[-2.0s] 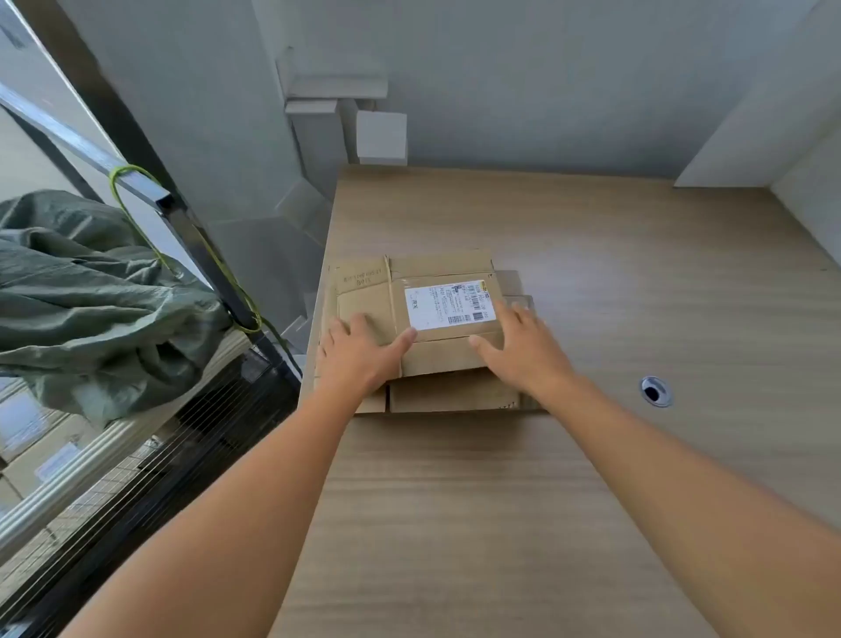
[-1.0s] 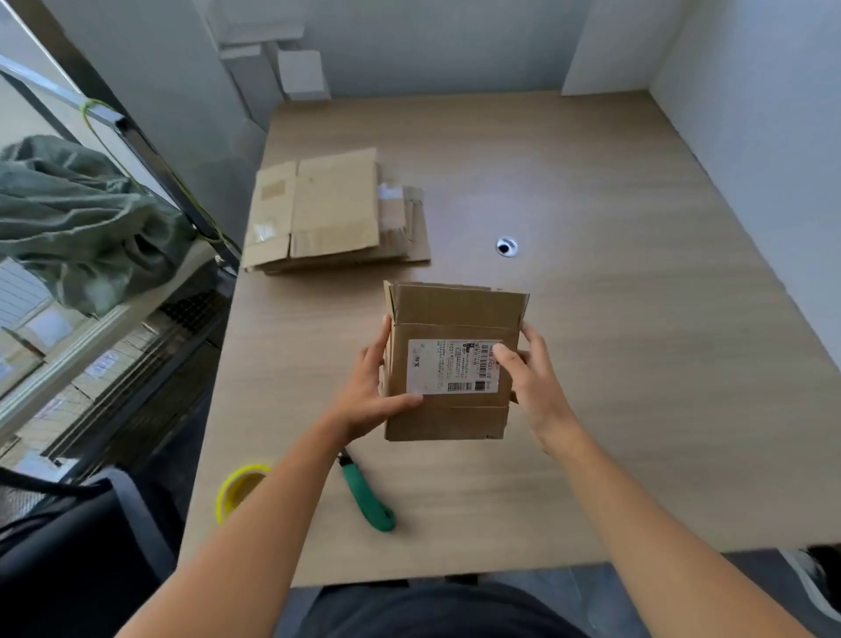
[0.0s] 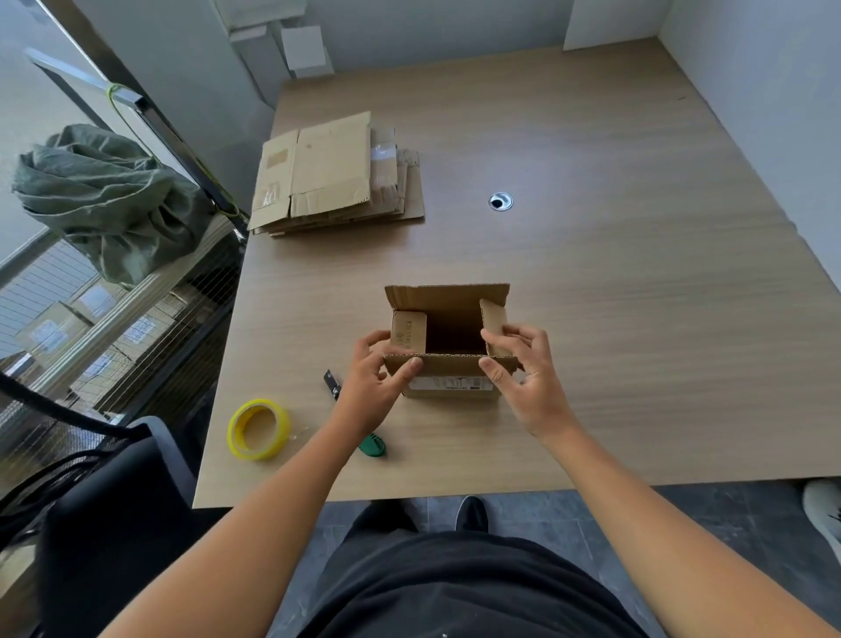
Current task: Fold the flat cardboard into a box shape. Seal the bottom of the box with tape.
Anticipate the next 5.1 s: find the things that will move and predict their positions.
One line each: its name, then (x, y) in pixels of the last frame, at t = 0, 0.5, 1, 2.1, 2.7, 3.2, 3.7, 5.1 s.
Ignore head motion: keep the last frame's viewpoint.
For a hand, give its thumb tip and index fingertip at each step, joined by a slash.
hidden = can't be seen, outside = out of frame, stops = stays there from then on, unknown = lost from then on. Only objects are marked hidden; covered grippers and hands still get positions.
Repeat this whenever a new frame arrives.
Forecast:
small cardboard box with white label: (448, 345) (445, 352) (446, 367) (471, 391) (491, 389) (460, 388) (405, 384) (439, 388)
yellow tape roll: (259, 430) (259, 430) (259, 430) (259, 430) (259, 430) (259, 430) (271, 421) (397, 349)
left hand: (419, 363)/(419, 356) (425, 354)/(379, 298) (408, 349)/(397, 349) (436, 373)/(430, 369) (459, 368)/(434, 364) (438, 363)/(424, 347) (281, 457)/(263, 438) (410, 394)/(401, 373)
right hand: (482, 364)/(480, 337) (479, 363)/(523, 313) (484, 356)/(485, 331) (515, 377)/(506, 371) (534, 372)/(539, 353) (463, 387)/(479, 347) (405, 389)/(427, 340) (440, 365)/(440, 370)

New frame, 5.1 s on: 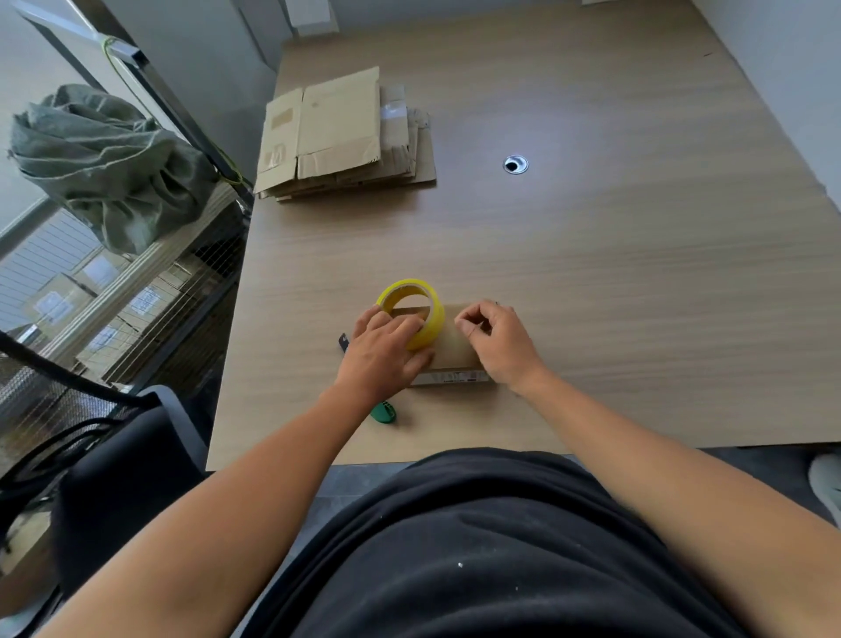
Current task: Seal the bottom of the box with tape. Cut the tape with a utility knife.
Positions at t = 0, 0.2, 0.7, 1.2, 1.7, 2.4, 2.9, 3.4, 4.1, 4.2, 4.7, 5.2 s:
small cardboard box with white label: (449, 347) (449, 347) (449, 347) (455, 341) (413, 330) (354, 298) (354, 298) (354, 298) (413, 304) (421, 304) (439, 308) (435, 321)
yellow tape roll: (410, 313) (407, 317) (410, 318) (414, 313) (345, 329) (360, 312) (360, 323) (364, 329) (336, 339) (334, 334) (322, 309) (311, 374)
green utility knife: (380, 408) (380, 408) (380, 408) (380, 408) (380, 408) (380, 408) (358, 376) (417, 307) (403, 334) (405, 342) (424, 304) (423, 344)
left hand: (427, 354)/(417, 333) (425, 355)/(414, 331) (431, 351)/(416, 336) (430, 349)/(417, 337) (372, 326)/(361, 314) (396, 306)/(415, 274) (400, 313)/(418, 282) (403, 315)/(410, 298) (372, 322)/(374, 323) (370, 319)/(371, 321) (355, 296)/(362, 305) (338, 351)/(346, 365)
right hand: (458, 324)/(458, 329) (518, 314)/(519, 320) (506, 330)/(506, 333) (457, 311)/(460, 281) (444, 314)/(455, 279) (427, 298)/(443, 267) (358, 401)/(378, 383) (405, 322)/(423, 326) (395, 341)/(420, 360) (396, 351)/(423, 362) (393, 314)/(429, 316) (413, 365)/(434, 354)

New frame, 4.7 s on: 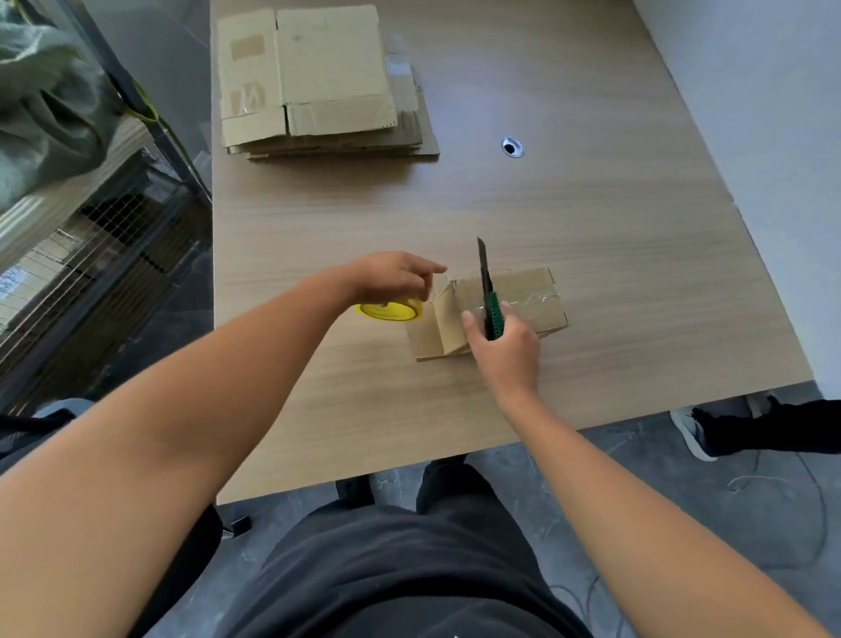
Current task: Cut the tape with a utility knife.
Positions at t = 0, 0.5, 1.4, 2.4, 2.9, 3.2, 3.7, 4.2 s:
small cardboard box with white label: (513, 305) (493, 315) (494, 313) (494, 313) (494, 313) (494, 313) (486, 314) (480, 306)
yellow tape roll: (390, 308) (394, 383) (514, 418) (449, 303) (425, 274) (424, 293) (424, 298) (415, 287)
green utility knife: (490, 300) (479, 339) (599, 359) (650, 279) (543, 270) (557, 258) (471, 283) (453, 299)
left hand: (417, 292)/(421, 301) (411, 354)/(416, 369) (538, 376)/(552, 390) (515, 287)/(493, 287) (465, 257)/(455, 259) (459, 269)/(449, 273) (440, 271)/(440, 266) (432, 279)/(427, 282)
right hand: (466, 312)/(490, 312) (473, 362)/(496, 350) (561, 392)/(568, 400) (620, 290)/(626, 294) (519, 268)/(522, 283) (548, 262)/(551, 278) (477, 289)/(481, 311) (457, 306)/(470, 328)

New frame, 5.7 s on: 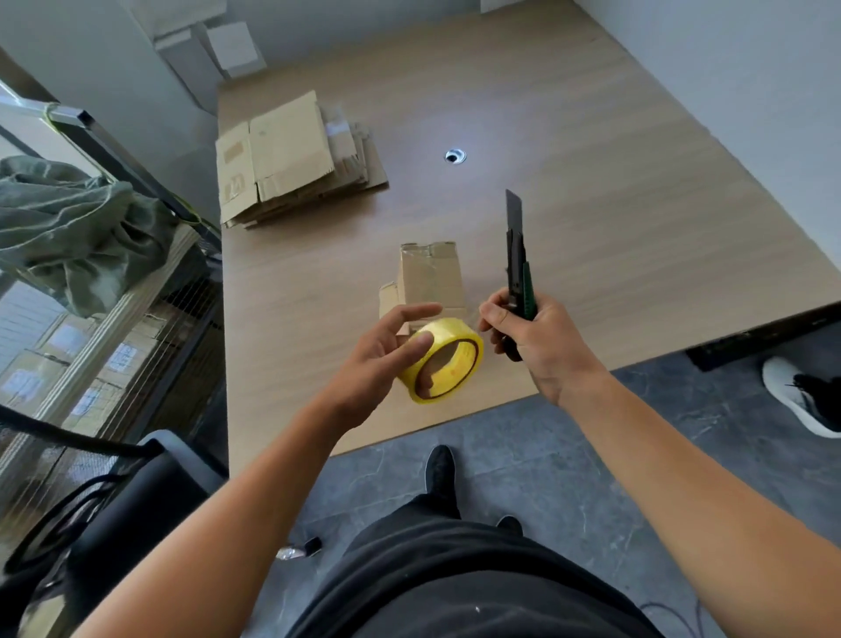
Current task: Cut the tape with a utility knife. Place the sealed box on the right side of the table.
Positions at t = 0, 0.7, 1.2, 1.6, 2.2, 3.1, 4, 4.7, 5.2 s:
small cardboard box with white label: (428, 289) (428, 289) (428, 289) (428, 289) (426, 280) (434, 283) (434, 283) (437, 273) (442, 281)
yellow tape roll: (442, 360) (345, 339) (359, 344) (381, 346) (367, 345) (264, 369) stops
green utility knife: (519, 274) (506, 289) (492, 282) (421, 296) (410, 325) (350, 340) (324, 341) (332, 341) (332, 341)
left hand: (430, 336)/(440, 311) (383, 319)/(379, 322) (398, 318)/(387, 326) (417, 314)/(402, 326) (384, 324)/(383, 321) (294, 371)/(296, 369) (300, 370)/(278, 351) (434, 278)/(408, 263) (406, 261)/(382, 260)
right hand: (483, 307)/(488, 311) (483, 305)/(488, 307) (474, 298)/(497, 302) (415, 307)/(426, 312) (405, 331)/(426, 339) (346, 349)/(372, 353) (325, 359)/(331, 327) (449, 286)/(468, 253) (461, 243)/(469, 233)

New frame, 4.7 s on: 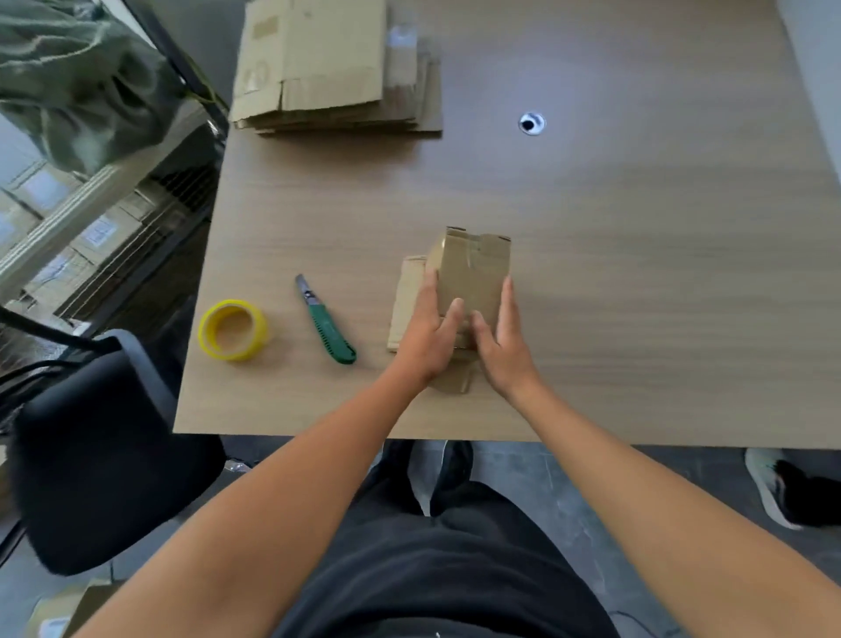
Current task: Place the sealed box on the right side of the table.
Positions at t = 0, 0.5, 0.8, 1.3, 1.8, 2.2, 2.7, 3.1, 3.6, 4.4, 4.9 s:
small cardboard box with white label: (465, 289) (466, 299) (455, 300) (459, 305) (493, 320) (501, 292) (491, 266) (499, 276) (503, 289) (543, 243) (593, 175)
left hand: (459, 300)/(435, 267) (433, 266)/(405, 250) (438, 253)/(435, 246) (446, 241)/(442, 247) (454, 276)/(449, 271) (459, 224)/(448, 247) (444, 234)/(432, 251) (446, 258)/(437, 234) (459, 267)/(473, 229) (553, 207)/(553, 159) (629, 149)/(623, 151)
right hand: (473, 314)/(508, 278) (505, 268)/(518, 252) (476, 250)/(498, 224) (472, 247)/(476, 248) (548, 310)/(564, 316) (586, 261)/(569, 266) (561, 242)/(590, 230) (545, 308)/(563, 246) (517, 310)/(540, 260) (579, 259)/(608, 216) (655, 176)/(676, 158)

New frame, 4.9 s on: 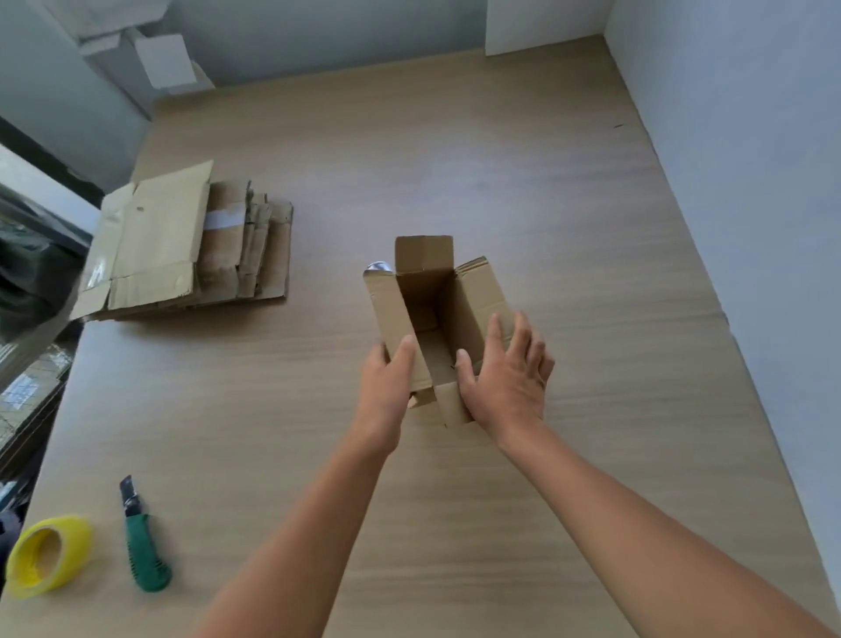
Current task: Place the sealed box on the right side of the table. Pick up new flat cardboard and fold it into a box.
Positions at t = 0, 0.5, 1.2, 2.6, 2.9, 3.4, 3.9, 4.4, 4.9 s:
small cardboard box with white label: (440, 322) (566, 197) (634, 159) stops
larger plain cardboard box: (147, 239) (147, 239) (147, 239) (170, 241) (152, 272) (278, 476) (297, 528) (302, 496) (309, 501)
left hand: (413, 340)/(414, 337) (546, 184)/(548, 184) (459, 142)/(447, 128) (61, 247)/(74, 269) outside/(12, 293) (114, 512)/(176, 467) (124, 576)/(174, 525) (188, 466)/(197, 454) (160, 549)/(201, 481)
right hand: (465, 352)/(498, 319) (651, 229)/(673, 196) (497, 154)/(510, 123) (152, 229)/(192, 201) (135, 276)/(157, 260) (230, 561)/(276, 505) outside/(312, 573) outside/(283, 538) outside/(317, 536)

